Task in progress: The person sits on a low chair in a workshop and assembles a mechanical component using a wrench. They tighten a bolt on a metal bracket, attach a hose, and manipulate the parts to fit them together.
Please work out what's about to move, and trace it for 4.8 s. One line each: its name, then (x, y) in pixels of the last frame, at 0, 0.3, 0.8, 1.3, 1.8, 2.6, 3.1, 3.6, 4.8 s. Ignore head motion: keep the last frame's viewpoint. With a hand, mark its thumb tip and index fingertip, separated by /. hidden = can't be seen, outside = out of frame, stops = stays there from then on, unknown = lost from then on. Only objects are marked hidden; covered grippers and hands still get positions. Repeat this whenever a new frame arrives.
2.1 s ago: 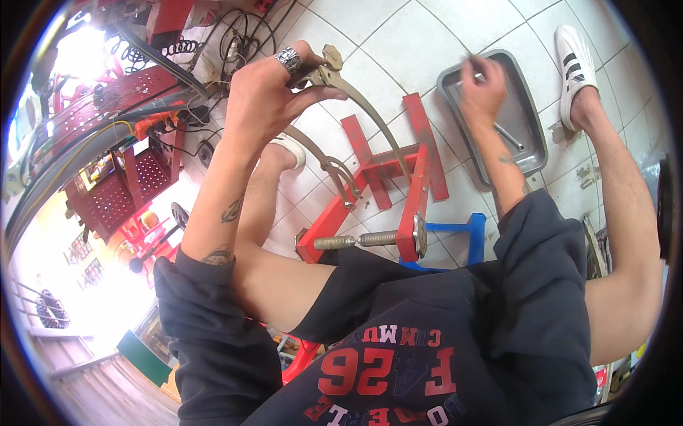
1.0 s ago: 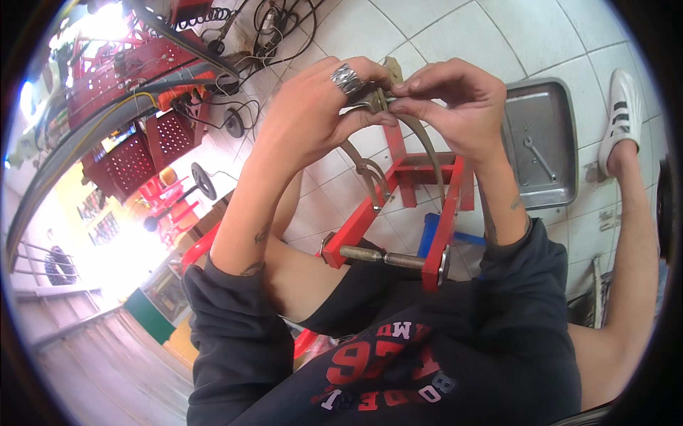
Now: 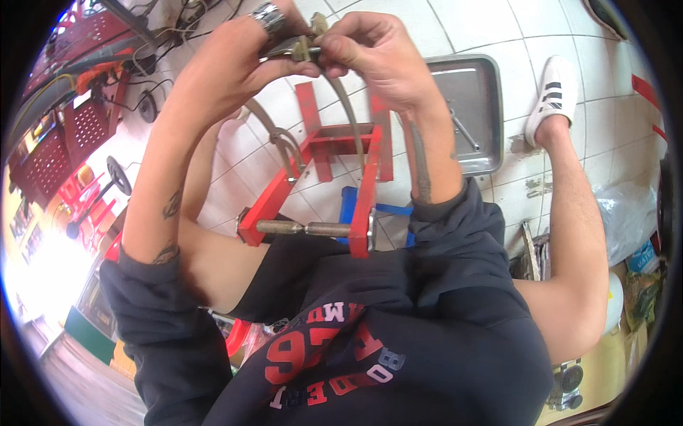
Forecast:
metal bracket with curved arms: (307, 51) (310, 53) (301, 54) (288, 55) (274, 53) (281, 59) (309, 40) (335, 91) (144, 191)
left hand: (301, 66)/(298, 40) (296, 65)/(295, 37) (310, 70)/(305, 31) (292, 78)/(287, 33) (287, 80)/(271, 36) (296, 75)/(292, 33) (308, 57)/(308, 23) (322, 61)/(304, 24) (63, 171)/(101, 143)
right hand: (318, 45)/(314, 49) (324, 51)/(313, 45) (321, 55)/(312, 49) (319, 53)/(312, 50) (320, 52)/(317, 49) (302, 50)/(293, 39) (477, 48)/(486, 52) (456, 142)/(465, 143) (133, 96)/(99, 26)

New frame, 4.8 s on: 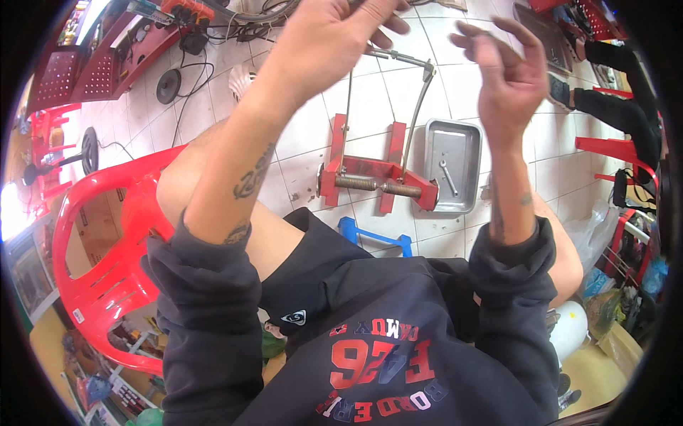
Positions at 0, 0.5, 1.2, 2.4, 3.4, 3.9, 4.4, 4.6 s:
metal bracket with curved arms: (397, 58) (337, 71) (387, 58) (386, 56) (371, 56) (393, 56) (392, 56) (379, 53)
left hand: outside/(400, 18) (330, 44)/(335, 36) (346, 57)/(344, 62) (340, 55)/(342, 61) (346, 61)/(349, 65) (349, 54)/(352, 57) (357, 61)/(347, 53) (361, 62)/(344, 53)
right hand: (484, 42)/(492, 26) (352, 60)/(356, 41) (345, 79)/(351, 67) (349, 73)/(353, 65) (371, 48)/(354, 63) (372, 47)/(353, 64) (363, 85)/(356, 71) (394, 61)/(390, 53)

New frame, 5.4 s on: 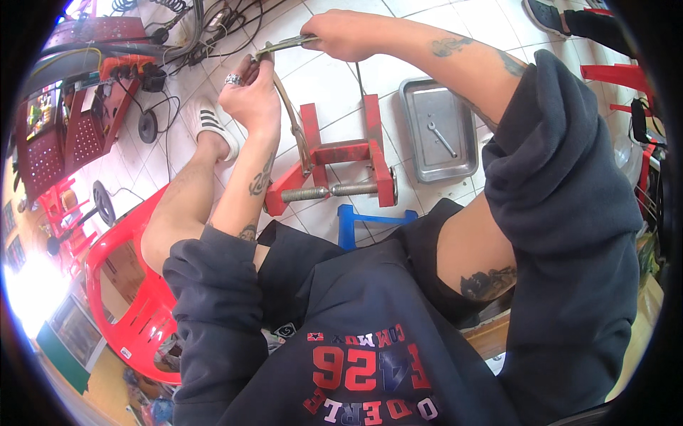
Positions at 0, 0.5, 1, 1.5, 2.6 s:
right hand: (307, 45)/(314, 45) (309, 43)/(315, 43) (311, 41)/(317, 41) (318, 46)/(322, 43) (233, 60)/(271, 58)

